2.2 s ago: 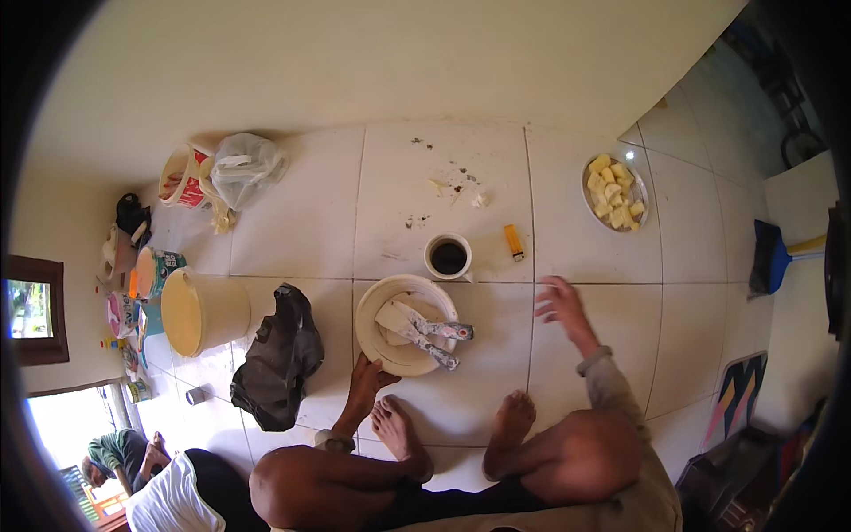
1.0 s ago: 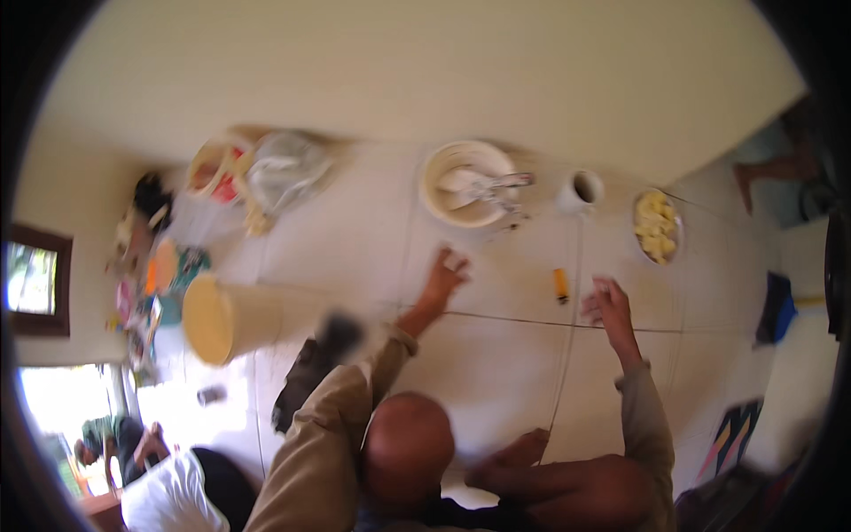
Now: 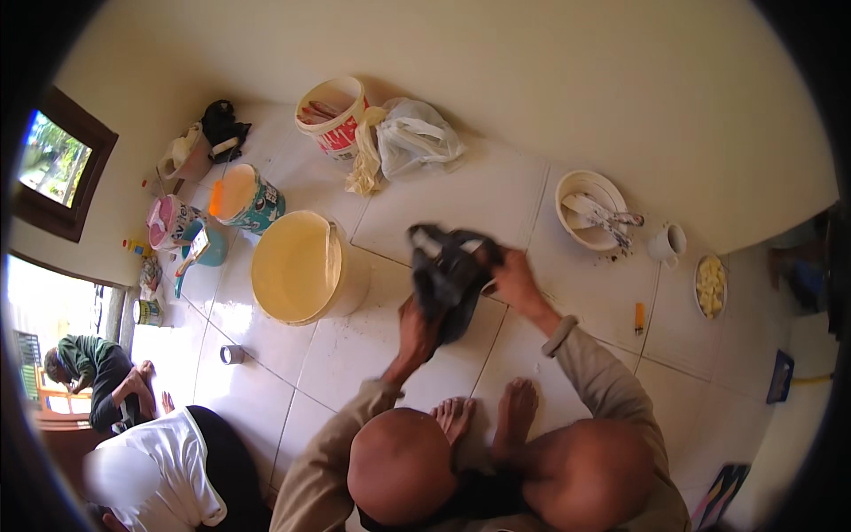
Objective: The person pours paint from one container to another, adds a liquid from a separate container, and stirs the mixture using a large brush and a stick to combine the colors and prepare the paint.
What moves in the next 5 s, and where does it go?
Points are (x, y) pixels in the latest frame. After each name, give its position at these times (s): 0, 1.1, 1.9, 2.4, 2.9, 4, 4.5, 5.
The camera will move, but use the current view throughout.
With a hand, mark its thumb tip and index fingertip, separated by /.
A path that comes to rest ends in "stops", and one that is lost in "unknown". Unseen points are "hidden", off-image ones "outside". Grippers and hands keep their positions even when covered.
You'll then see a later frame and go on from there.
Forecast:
black plastic bag: (449, 277) (531, 137) stops
cream paint bucket with stick: (306, 267) (313, 273) (479, 236) (502, 243) stops
white and red bucket of pink liquid: (335, 116) (335, 116) (335, 116) (335, 116) (331, 122) (316, 238) (325, 257) (325, 257)
large red-handled paintbrush: hidden hidden hidden hidden hidden (286, 250) (286, 250) (317, 262)
left hand: (446, 304)/(438, 290) (268, 303)/(282, 297) (416, 269)/(426, 247) (364, 207)/(369, 203) (316, 129)/(322, 137) (301, 276)/(307, 269) (293, 283)/(276, 266) (318, 265)/(321, 255)
right hand: (478, 252)/(471, 253) (358, 275)/(367, 266) (550, 233)/(534, 240) (560, 241)/(553, 237) stops

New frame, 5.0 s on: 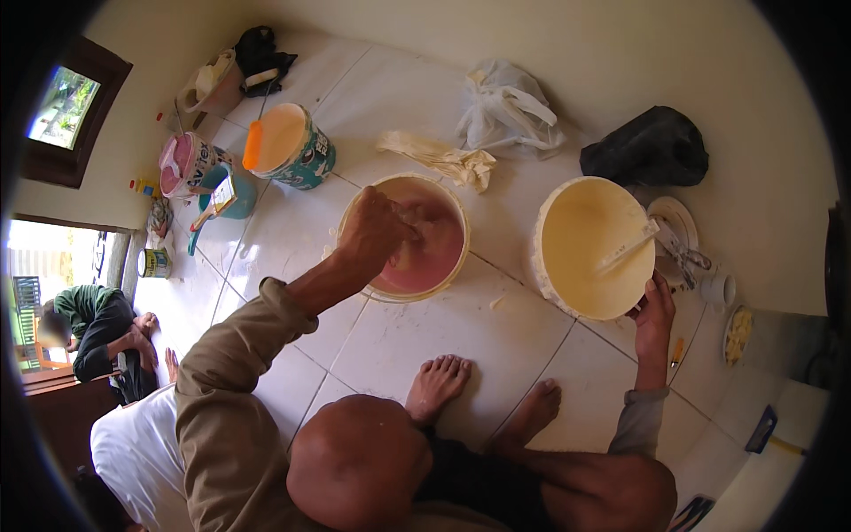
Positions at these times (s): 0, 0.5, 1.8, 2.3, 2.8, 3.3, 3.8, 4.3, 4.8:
large red-handled paintbrush: (395, 243) (394, 246) (385, 249) (362, 240) (369, 251) (399, 227) (392, 244) (398, 244) (390, 216)
left hand: (386, 239)/(390, 228) (375, 212)/(378, 201) (371, 242)/(366, 228) (313, 249)/(314, 233) (345, 251)/(336, 239) (382, 211)/(367, 175) (351, 236)/(357, 223) stops
right hand: (653, 278)/(648, 264) (654, 281)/(647, 263) (653, 279)/(645, 261) (653, 277)/(644, 263) (568, 304)/(567, 254) (402, 226)/(411, 218) (400, 262)/(422, 259) (402, 259)/(424, 255) (393, 223)/(411, 221)

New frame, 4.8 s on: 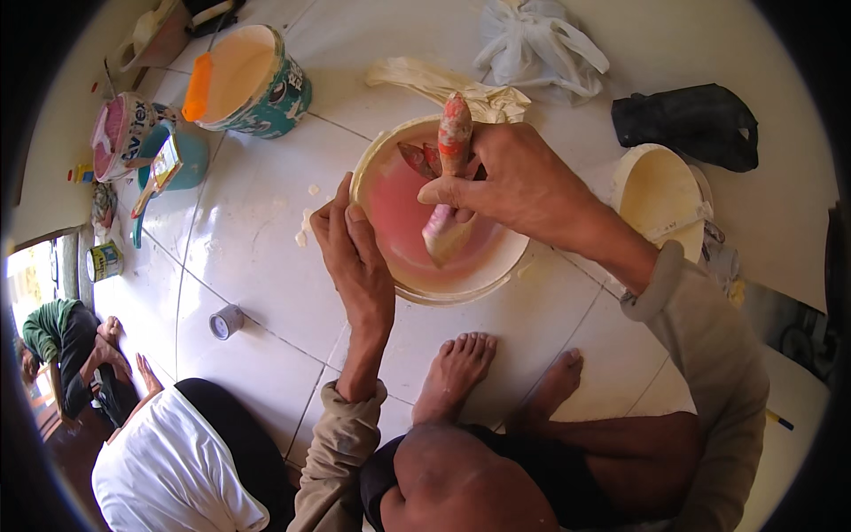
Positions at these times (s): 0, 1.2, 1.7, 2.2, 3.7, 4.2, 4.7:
large red-handled paintbrush: (451, 186) (448, 207) (489, 228) (489, 212) (471, 198) (497, 223) (490, 220)
right hand: (435, 190)/(451, 184) (439, 211)/(455, 206) (463, 212)/(478, 206) (477, 216)/(474, 206) (486, 217)/(490, 207) (504, 214)/(505, 207) (487, 221)/(506, 219)

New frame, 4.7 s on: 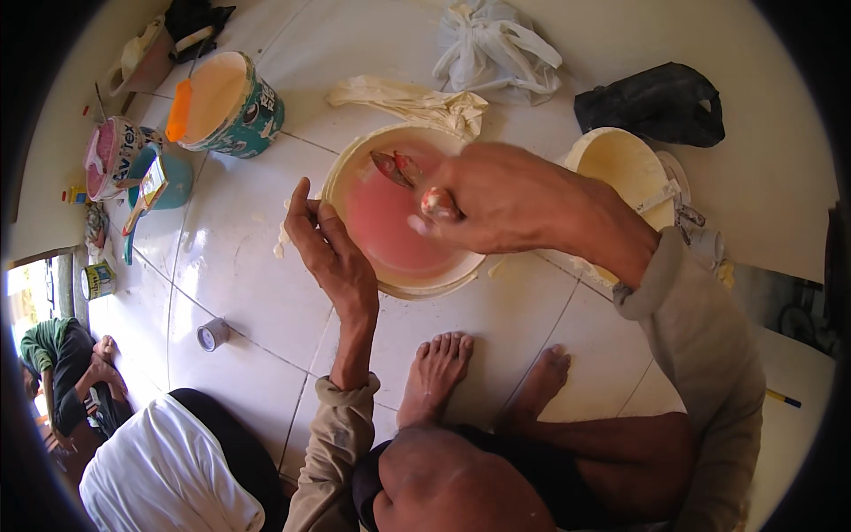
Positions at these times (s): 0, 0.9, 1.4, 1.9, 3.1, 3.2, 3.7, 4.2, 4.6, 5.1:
large red-handled paintbrush: (436, 213) (428, 207) (420, 228) (515, 184) (603, 232) (591, 214) (533, 277) (570, 323) (571, 269) (579, 255)
right hand: (432, 214)/(453, 211) (439, 230)/(443, 206) (408, 235)/(429, 207) (498, 186)/(542, 175) (622, 219)/(639, 215) (608, 226)/(623, 211) (566, 325)/(552, 311) (597, 354)/(588, 329) (608, 276)/(593, 257) (611, 259)/(599, 241)

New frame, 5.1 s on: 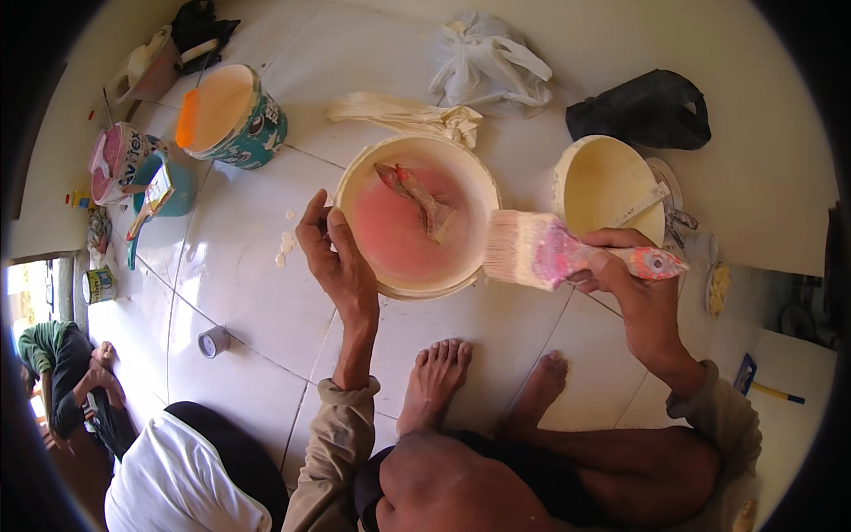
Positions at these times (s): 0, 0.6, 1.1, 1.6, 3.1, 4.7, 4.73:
large red-handled paintbrush: (569, 254) (571, 234) (539, 270) (565, 237) (537, 299) (578, 301) (581, 302)
left hand: (336, 213)/(325, 195) (337, 213)/(327, 197) (337, 213)/(329, 196) (338, 213)/(330, 196) (337, 214)/(331, 196) (244, 6)/(249, 15) outside/(259, 8)
right hand: (599, 256)/(588, 241) (604, 234)/(592, 219) (564, 312)/(553, 284) (598, 253)/(589, 228) (574, 344)/(557, 327) (597, 353)/(596, 316) (599, 350)/(598, 313)

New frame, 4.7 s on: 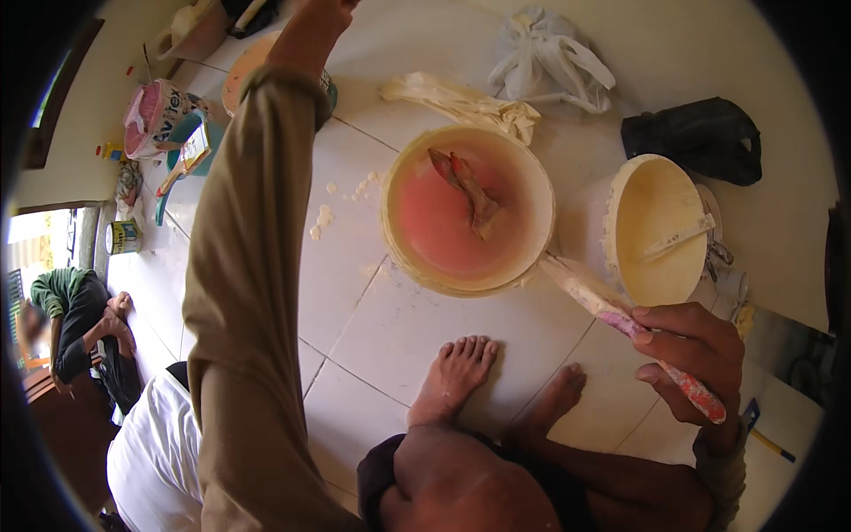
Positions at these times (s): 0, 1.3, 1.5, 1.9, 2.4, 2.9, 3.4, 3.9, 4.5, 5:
large red-handled paintbrush: (625, 326) (657, 340) (660, 345) (656, 351) (656, 361) (656, 363) (651, 374) (656, 378) (662, 302) (654, 300)
teal printed paint bucket: (277, 82) (284, 157) (310, 187) (340, 186) (361, 162) (358, 156) (343, 133) (410, 131) (415, 142) (402, 152)
left hand: outside (204, 169)/(212, 162) (219, 189)/(220, 176) (276, 188)/(252, 170) (341, 163)/(274, 152) (360, 199)/(299, 157) (391, 272)/(356, 217) (410, 304)/(419, 293) (394, 318)/(405, 317) (388, 319)/(398, 317)
right hand: (632, 376)/(641, 340) (669, 388)/(682, 345) (668, 392)/(681, 353) (664, 398)/(680, 357) (661, 405)/(674, 364) (661, 405)/(673, 369) (656, 416)/(669, 380) (661, 422)/(674, 386) (715, 333)/(700, 294) (708, 330)/(689, 293)

